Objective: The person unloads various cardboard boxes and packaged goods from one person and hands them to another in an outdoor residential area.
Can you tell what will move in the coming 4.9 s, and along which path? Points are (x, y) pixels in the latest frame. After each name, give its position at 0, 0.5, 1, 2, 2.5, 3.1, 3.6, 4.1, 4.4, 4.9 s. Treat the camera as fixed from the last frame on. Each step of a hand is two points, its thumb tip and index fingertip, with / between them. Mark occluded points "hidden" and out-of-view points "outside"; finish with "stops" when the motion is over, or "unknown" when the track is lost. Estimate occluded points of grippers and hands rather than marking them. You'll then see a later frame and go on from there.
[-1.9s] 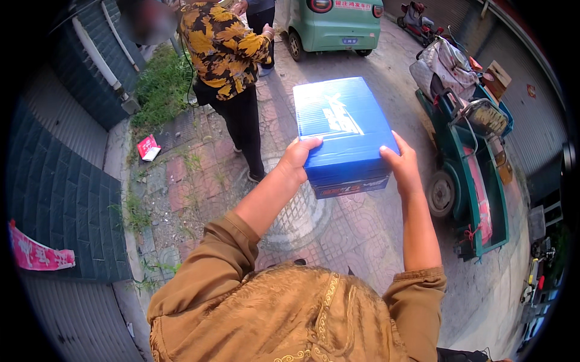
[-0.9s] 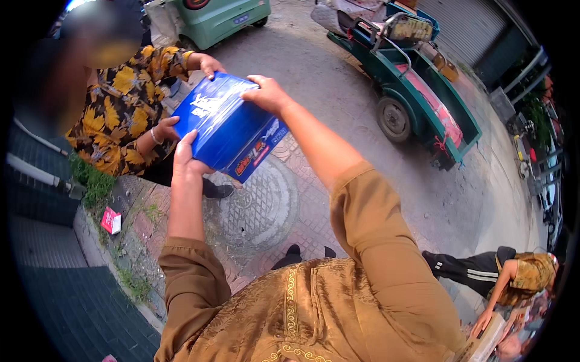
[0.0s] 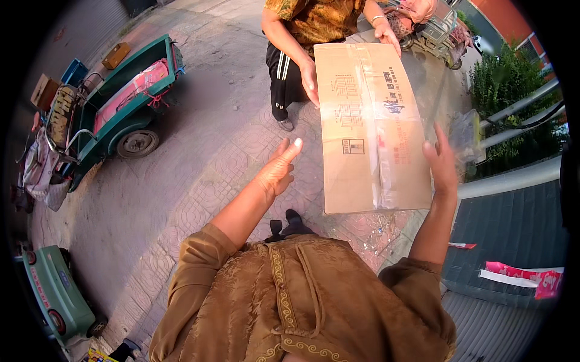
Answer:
long taped cardboard box: (373, 129) (341, 158) (100, 303) outside outside (128, 355) (72, 348) hidden hidden hidden
small cardboard box with red label: hidden hidden hidden hidden hidden (350, 69) (350, 69) (333, 143) (283, 146) (143, 291)
left hand: (296, 141)/(285, 144) (320, 188)/(306, 156) (150, 249)/(145, 228) outside/(144, 361) outside/(142, 360) outside (158, 202)/(173, 196) (305, 131)/(308, 110) (230, 198)/(232, 148) (136, 337)/(129, 318)
right hand: (421, 145)/(433, 122) (379, 208)/(404, 180) (187, 221)/(172, 178) (110, 340)/(107, 338) (107, 343)/(106, 339) (93, 342)/(101, 338) (205, 146)/(209, 80) (397, 125)/(398, 108) (327, 98)/(318, 80) (104, 298)/(98, 279)

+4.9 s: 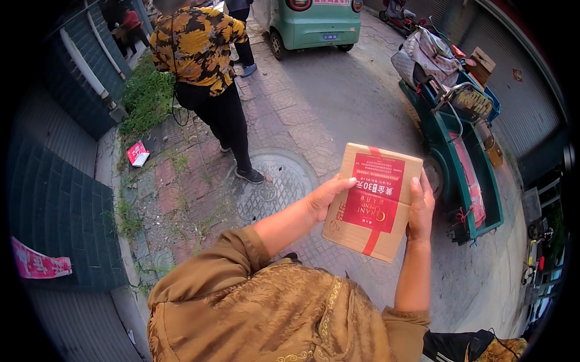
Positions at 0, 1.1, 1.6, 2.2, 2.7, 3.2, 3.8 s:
small cardboard box with red label: (373, 201) (306, 122) (308, 118) (293, 94) (317, 90) hidden hidden
left hand: (358, 181)/(370, 178) (282, 129)/(290, 122) (282, 123)/(293, 119) (272, 92)/(279, 91) (260, 89)/(267, 95) (441, 282)/(430, 273) outside
right hand: (415, 181)/(418, 172) (333, 114)/(334, 113) (337, 109)/(336, 109) (321, 75)/(317, 82) (304, 92)/(315, 89) (447, 346)/(468, 350) unknown

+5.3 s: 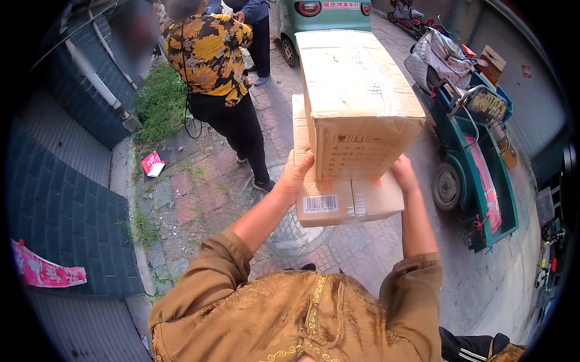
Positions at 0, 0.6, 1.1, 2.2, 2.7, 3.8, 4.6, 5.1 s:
stack of two cardboard boxes: (353, 127) (336, 105) (313, 103) (473, 193) hidden hidden hidden hidden
green and brown tea carton: hidden hidden hidden (488, 361) outside (382, 248) (347, 219) (303, 132)
left hand: (312, 156)/(314, 147) (300, 132)/(304, 129) (281, 128)/(287, 127) (404, 202)/(394, 210) (485, 306)/(479, 309) (331, 221)/(348, 213) (293, 211)/(306, 201) (270, 140)/(285, 140)
right hand: (385, 158)/(385, 144) (372, 131)/(367, 115) (351, 114)/(347, 103) (450, 297)/(490, 292) outside/(448, 358) (394, 264)/(405, 239) (380, 206)/(375, 184) (345, 120)/(341, 113)

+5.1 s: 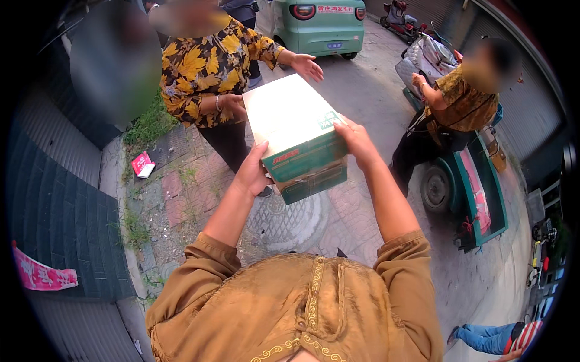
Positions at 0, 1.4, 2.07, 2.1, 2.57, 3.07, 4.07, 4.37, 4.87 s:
left hand: (262, 143)/(275, 143) (462, 262)/(458, 252) (525, 312)/(525, 310) (527, 316)/(528, 314) unknown
right hand: (334, 124)/(329, 118) (438, 327)/(435, 325) outside outside outside outside unknown

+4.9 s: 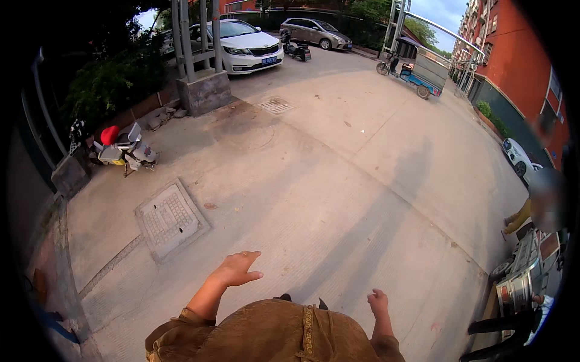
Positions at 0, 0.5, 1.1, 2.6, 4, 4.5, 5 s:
left hand: (260, 275)/(259, 252) (336, 149)/(336, 142) (347, 98)/(344, 96) (375, 70)/(374, 70) (380, 57)/(379, 58) (385, 56)/(385, 57) (388, 56)/(388, 57)
right hand: (368, 297)/(373, 291) (384, 254)/(386, 259) (382, 166)/(384, 169) (391, 97)/(391, 98) (389, 80)/(390, 82) (394, 73)/(394, 74) (397, 68)/(397, 69)

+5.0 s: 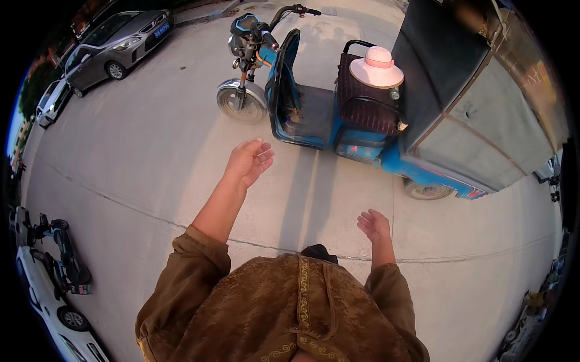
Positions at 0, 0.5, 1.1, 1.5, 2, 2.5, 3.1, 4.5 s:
blue covered cargo tricycle: (372, 109) (356, 47) (328, 28) (326, 34) (340, 39) (346, 59) (357, 66) (339, 61)
left hand: (258, 139)/(260, 140) (269, 40)/(266, 46) (237, 29)/(236, 33) (233, 30)/(234, 35) (222, 32)/(223, 36) (223, 32)/(225, 34) (267, 35)/(268, 39) (308, 45)/(308, 46)
right hand: (371, 210)/(368, 210) (393, 112)/(386, 118) (394, 117)/(393, 120) (394, 123)/(392, 130) (382, 124)/(381, 129) (373, 123)/(371, 126) (373, 120)/(371, 120) (369, 125)/(366, 128)

